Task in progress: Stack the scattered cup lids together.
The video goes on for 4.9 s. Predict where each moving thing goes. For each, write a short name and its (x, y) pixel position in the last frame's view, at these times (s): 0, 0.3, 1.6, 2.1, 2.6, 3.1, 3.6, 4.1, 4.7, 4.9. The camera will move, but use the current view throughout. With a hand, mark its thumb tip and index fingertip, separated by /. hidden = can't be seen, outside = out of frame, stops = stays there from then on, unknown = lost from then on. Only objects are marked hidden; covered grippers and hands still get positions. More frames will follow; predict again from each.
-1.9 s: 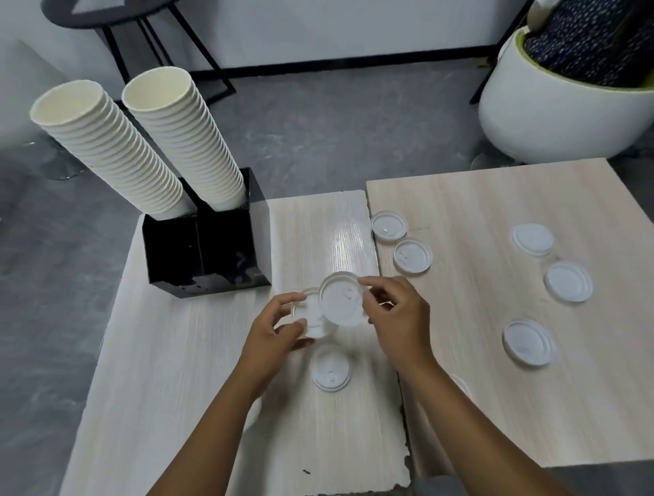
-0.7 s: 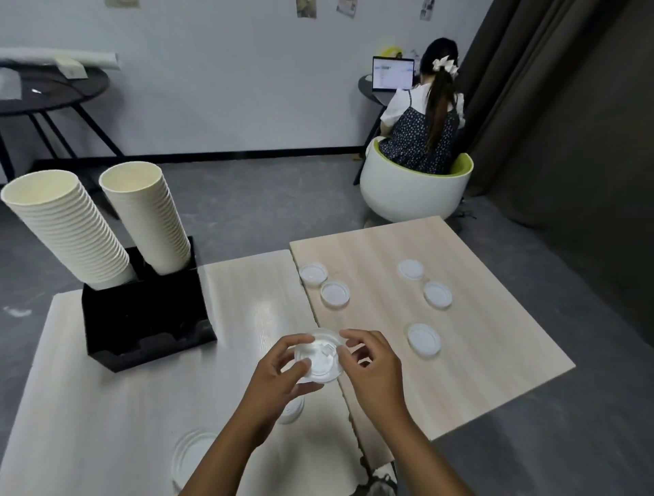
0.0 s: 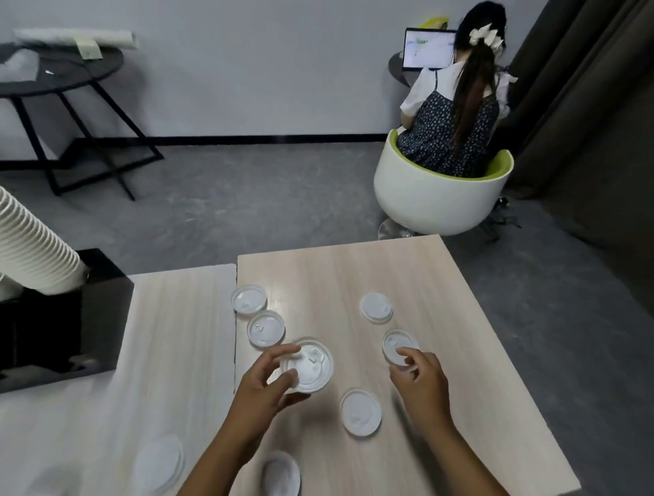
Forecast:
stack of white cup lids: (306, 367) (323, 355) (174, 406) (116, 418) (168, 351) (191, 339) (203, 355) (214, 362) (219, 345) (244, 329)
white cup lid: (361, 412) (361, 412) (198, 387) (124, 408) hidden hidden hidden hidden hidden hidden
white cup lid: (266, 329) (266, 329) (266, 329) (266, 329) (266, 329) (266, 329) (264, 329) (263, 330) (246, 318) (247, 325)
left hand: (295, 376)/(301, 355) (313, 365)/(317, 343) (149, 402)/(163, 375) (118, 465)/(133, 386) (163, 384)/(167, 337) (189, 352)/(183, 322) (204, 362)/(193, 339) (213, 370)/(203, 347) (218, 349)/(208, 329) (225, 327)/(227, 317)
right hand: (391, 371)/(395, 354) (368, 396)/(367, 375) (221, 374)/(217, 367) (165, 395)/(144, 390) (194, 358)/(186, 343) (240, 333)/(235, 310) (255, 352)/(265, 311) (256, 350)/(269, 312) (245, 344)/(249, 299) (244, 353)/(245, 300)

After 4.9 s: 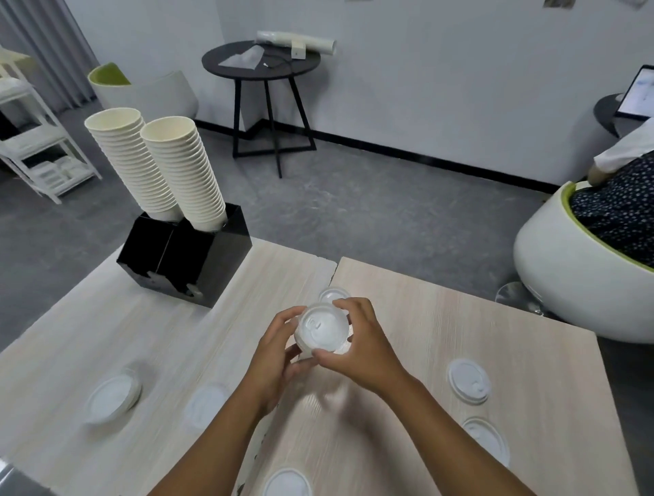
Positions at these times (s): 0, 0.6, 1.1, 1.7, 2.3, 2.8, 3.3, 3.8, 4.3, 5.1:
stack of white cup lids: (320, 330) (292, 319) (288, 305) (290, 312) (388, 355) (413, 377) (413, 372) (409, 378) (428, 394) (381, 397)
white cup lid: (333, 296) (333, 296) (334, 301) (336, 298) (389, 353) hidden hidden hidden hidden hidden
white cup lid: (469, 380) (469, 380) (469, 380) (469, 380) (469, 380) (465, 379) (462, 368) (425, 370) (428, 392) hidden
white cup lid: (486, 441) (486, 441) (486, 441) (486, 441) (486, 441) (486, 441) (486, 441) (486, 441) (486, 441) (418, 407)
left hand: (304, 320)/(310, 311) (282, 325)/(283, 299) (278, 312)/(281, 289) (279, 315)/(283, 297) (378, 358)/(381, 332) (402, 385)/(408, 357) (402, 373)/(408, 350) (403, 374)/(402, 353) (422, 401)/(420, 370) (375, 387)/(378, 375)
right hand: (311, 354)/(332, 303) (323, 315)/(339, 290) (318, 316)/(347, 289) (319, 310)/(347, 288) (370, 373)/(401, 333) (446, 391)/(481, 361) (441, 381)/(462, 342) (418, 395)/(446, 355) (427, 422)/(459, 374) (395, 432)/(428, 381)

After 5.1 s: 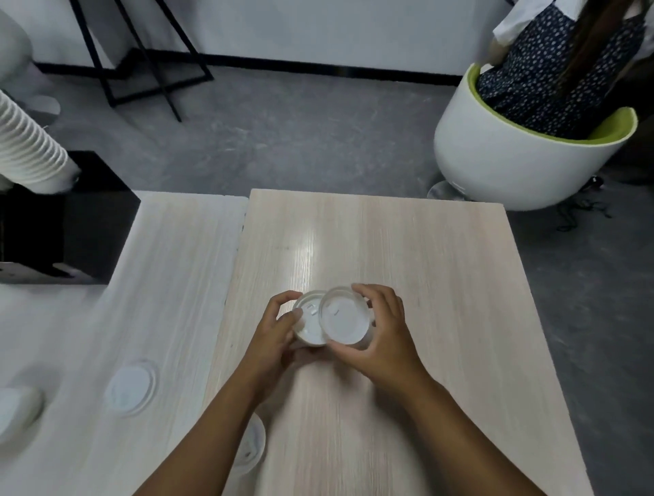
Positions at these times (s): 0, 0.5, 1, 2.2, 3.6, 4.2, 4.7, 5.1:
stack of white cup lids: (311, 318) (208, 356) (67, 434) outside outside outside outside outside
white cup lid: (344, 316) (199, 355) hidden hidden hidden hidden hidden hidden
white cup lid: (131, 388) (131, 388) (131, 388) outside hidden hidden hidden hidden
left hand: (302, 311)/(305, 299) (192, 374)/(182, 339) (47, 453)/(10, 432) outside outside outside outside outside
right hand: (324, 346)/(351, 289) (176, 398)/(195, 324) (111, 432)/(119, 356) outside outside outside outside outside

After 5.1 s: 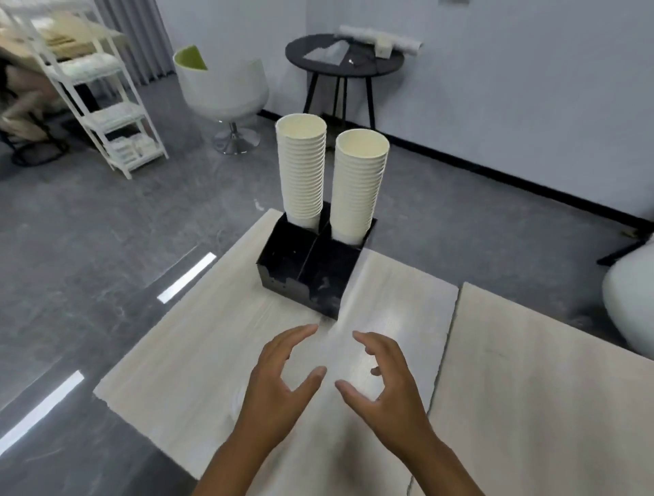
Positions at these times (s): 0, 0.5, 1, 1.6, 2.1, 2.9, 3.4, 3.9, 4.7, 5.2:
stack of white cup lids: (240, 404) (240, 404) (240, 404) (240, 404) (240, 404) (262, 395) (268, 394) (269, 396) (325, 259) (326, 262)
white cup lid: outside outside outside outside (267, 399) (258, 393) hidden hidden hidden hidden
left hand: (326, 366)/(312, 327) outside/(441, 460) outside outside/(403, 479) (258, 436)/(253, 376) (244, 416)/(242, 367) (242, 393)/(250, 357) (243, 389)/(260, 355) (302, 253)/(318, 232) (307, 257)/(320, 236)
right hand: (332, 385)/(351, 335) outside/(456, 465) outside outside/(430, 488) (255, 439)/(281, 377) (251, 417)/(261, 374) (251, 418)/(281, 370) (255, 412)/(285, 377) (314, 267)/(339, 240) (315, 267)/(342, 241)

